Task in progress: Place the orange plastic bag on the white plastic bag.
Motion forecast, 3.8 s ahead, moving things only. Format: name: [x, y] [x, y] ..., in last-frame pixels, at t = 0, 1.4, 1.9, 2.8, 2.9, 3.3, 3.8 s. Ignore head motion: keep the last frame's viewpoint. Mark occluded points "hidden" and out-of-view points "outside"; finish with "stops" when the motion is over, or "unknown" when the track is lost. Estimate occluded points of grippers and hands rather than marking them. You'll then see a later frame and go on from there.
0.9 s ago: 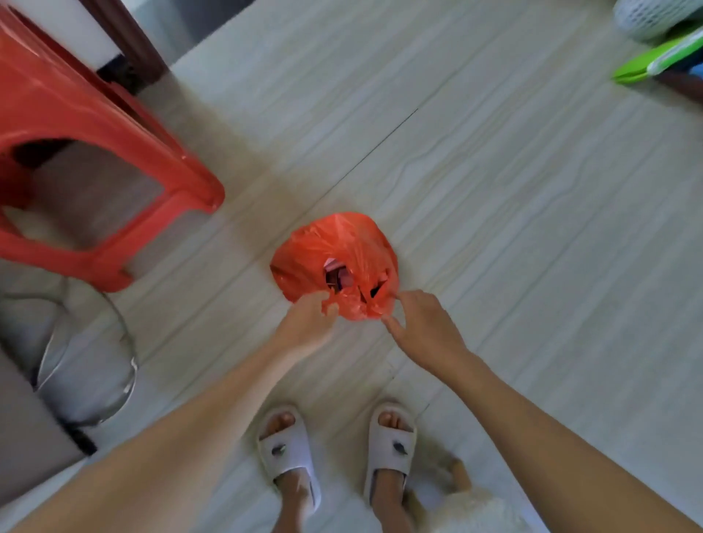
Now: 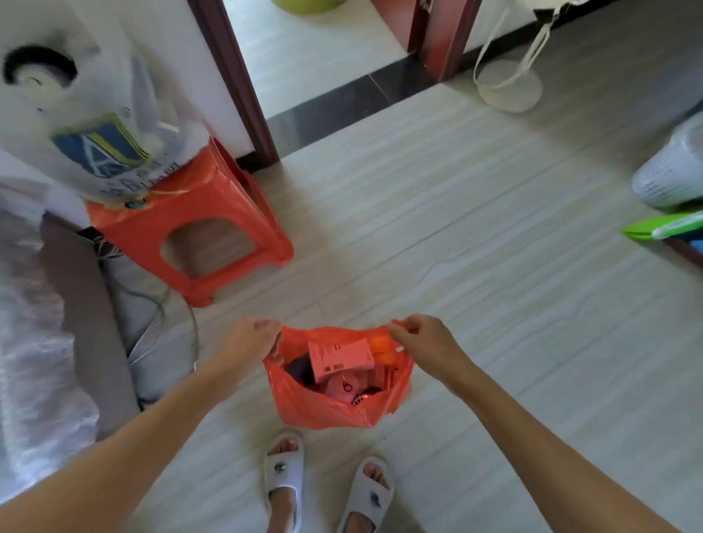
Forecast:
orange plastic bag filled with items: [338, 376] outside outside outside outside outside outside

